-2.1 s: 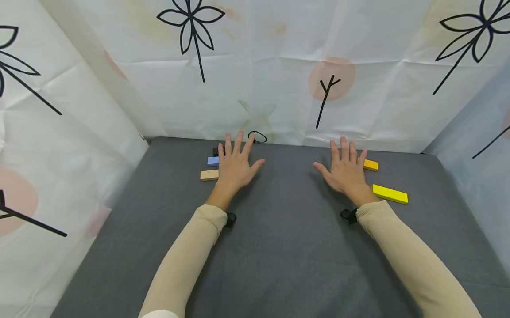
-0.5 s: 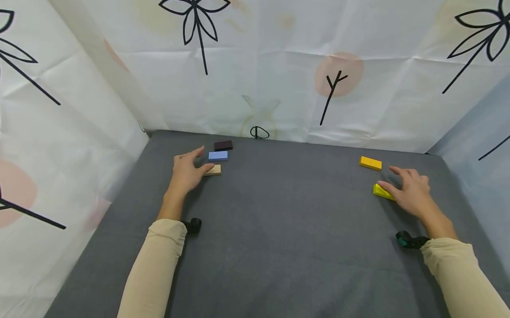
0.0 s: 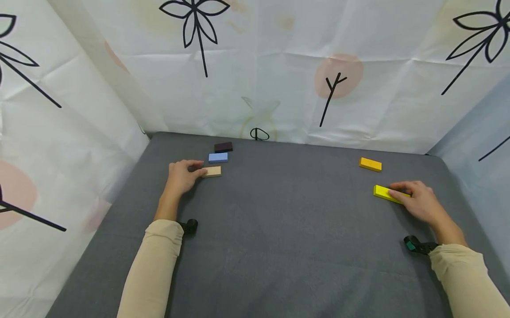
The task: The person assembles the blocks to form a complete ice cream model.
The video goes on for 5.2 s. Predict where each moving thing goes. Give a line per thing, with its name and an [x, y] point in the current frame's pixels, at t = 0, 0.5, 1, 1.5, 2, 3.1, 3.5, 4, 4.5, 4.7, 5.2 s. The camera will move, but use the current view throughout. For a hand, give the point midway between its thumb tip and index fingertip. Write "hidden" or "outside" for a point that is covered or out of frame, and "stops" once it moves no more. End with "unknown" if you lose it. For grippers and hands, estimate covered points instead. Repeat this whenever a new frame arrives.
long yellow block: [391, 194] [388, 194] [377, 193] [362, 192] [350, 193] [327, 196] [323, 197] [309, 198] [299, 198] stops
beige wooden block: [211, 171] [213, 171] [223, 173] [233, 172] [244, 171] [269, 170] [276, 169] [283, 168] [293, 170] [297, 171] [298, 170]
left hand: [202, 167] [205, 169] [216, 170] [227, 170] [239, 168] [264, 166] [271, 165] [278, 165] [288, 166] stops
right hand: [390, 189] [388, 190] [376, 189] [360, 188] [348, 189] [325, 189] [320, 189] [312, 190] [302, 190] [301, 190] [305, 169]

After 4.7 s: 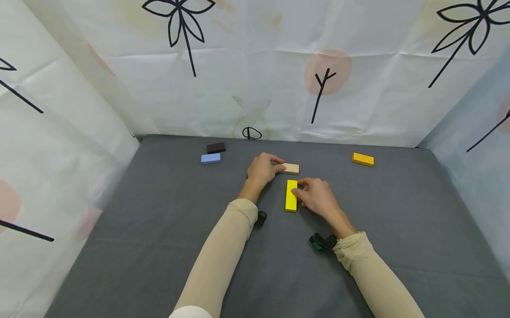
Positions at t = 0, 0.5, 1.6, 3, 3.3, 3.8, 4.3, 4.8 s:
left hand: [284, 164] [284, 164] [286, 171] [277, 163] [266, 158] [242, 150] [215, 150] [205, 153]
right hand: [294, 188] [298, 167] [300, 174] [296, 178] [291, 187] stops

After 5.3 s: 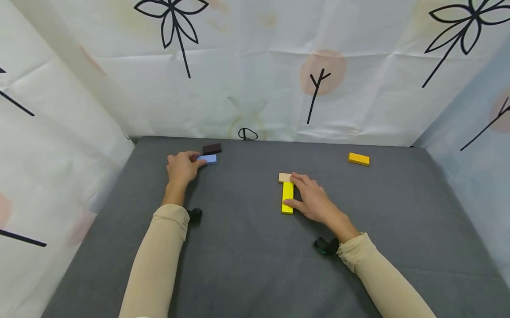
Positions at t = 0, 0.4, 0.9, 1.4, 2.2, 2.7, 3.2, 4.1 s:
light blue block: [206, 159] [211, 160] [220, 161] [233, 161] [258, 161] [271, 164] [278, 166] [286, 168]
left hand: [200, 156] [204, 159] [215, 159] [229, 160] [254, 159] [266, 162] [273, 164] [279, 166]

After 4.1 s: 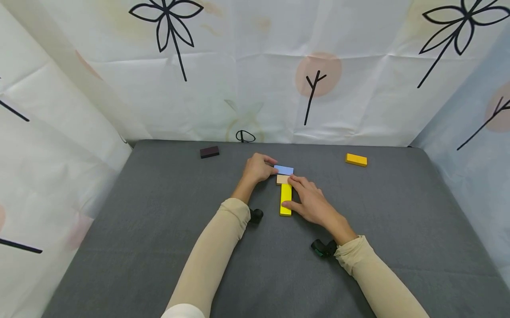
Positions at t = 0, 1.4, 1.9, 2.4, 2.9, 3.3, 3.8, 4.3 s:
left hand: [277, 167] [278, 168] [271, 153] unknown

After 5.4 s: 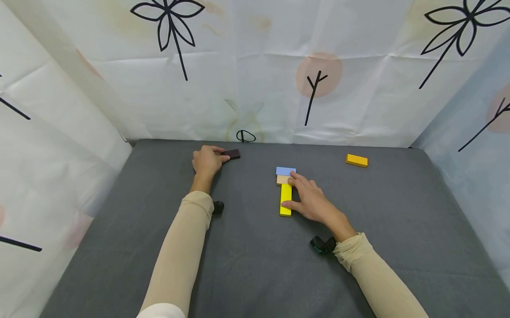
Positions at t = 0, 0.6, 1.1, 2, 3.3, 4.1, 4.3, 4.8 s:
dark brown block: [230, 155] [245, 155] [258, 156] [273, 160] [286, 164] stops
left hand: [224, 152] [239, 152] [253, 153] [268, 157] [278, 160] [280, 160] [280, 162] [284, 163]
right hand: [285, 192] [285, 193] [285, 192] [285, 192] [285, 193] [284, 192] [283, 193] [303, 178]

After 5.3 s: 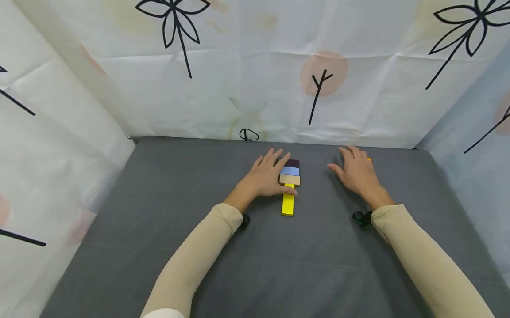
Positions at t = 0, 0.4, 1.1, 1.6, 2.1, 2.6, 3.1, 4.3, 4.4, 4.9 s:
short orange-yellow block: [361, 160] [361, 160] [360, 161] [359, 161] [349, 161] [334, 160] [323, 159] [301, 158] [300, 158] [292, 156]
left hand: [293, 173] [298, 184] [297, 191] unknown
right hand: [336, 157] [356, 153] [368, 158] [367, 159] [355, 159] [340, 158] [328, 157] [306, 156] [305, 156] [299, 155]

